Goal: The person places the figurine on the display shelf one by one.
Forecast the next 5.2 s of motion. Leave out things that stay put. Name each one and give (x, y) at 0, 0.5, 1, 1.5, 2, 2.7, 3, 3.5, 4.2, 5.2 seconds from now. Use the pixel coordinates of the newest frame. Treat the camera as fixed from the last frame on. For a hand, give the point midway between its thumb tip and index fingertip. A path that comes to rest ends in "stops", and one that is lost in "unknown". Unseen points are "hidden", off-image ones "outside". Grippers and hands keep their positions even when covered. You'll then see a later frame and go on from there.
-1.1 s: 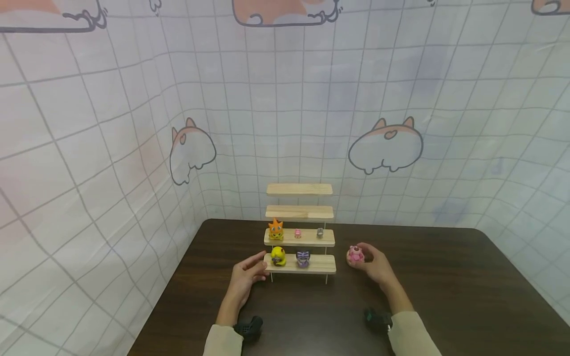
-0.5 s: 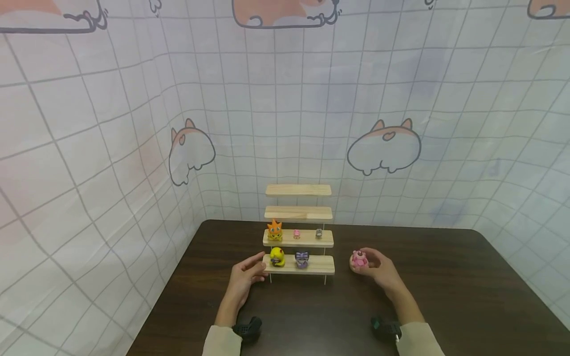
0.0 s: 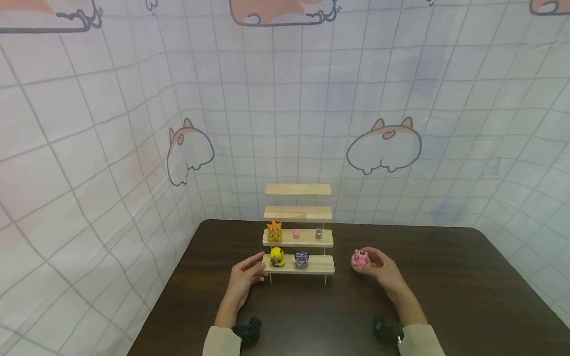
pink bear figurine: (361, 259) (360, 260) (359, 259) (354, 253) (344, 253) (331, 259) (327, 260) stops
right hand: (355, 255) (356, 255) (354, 253) (350, 248) (340, 249) (327, 255) (324, 256) stops

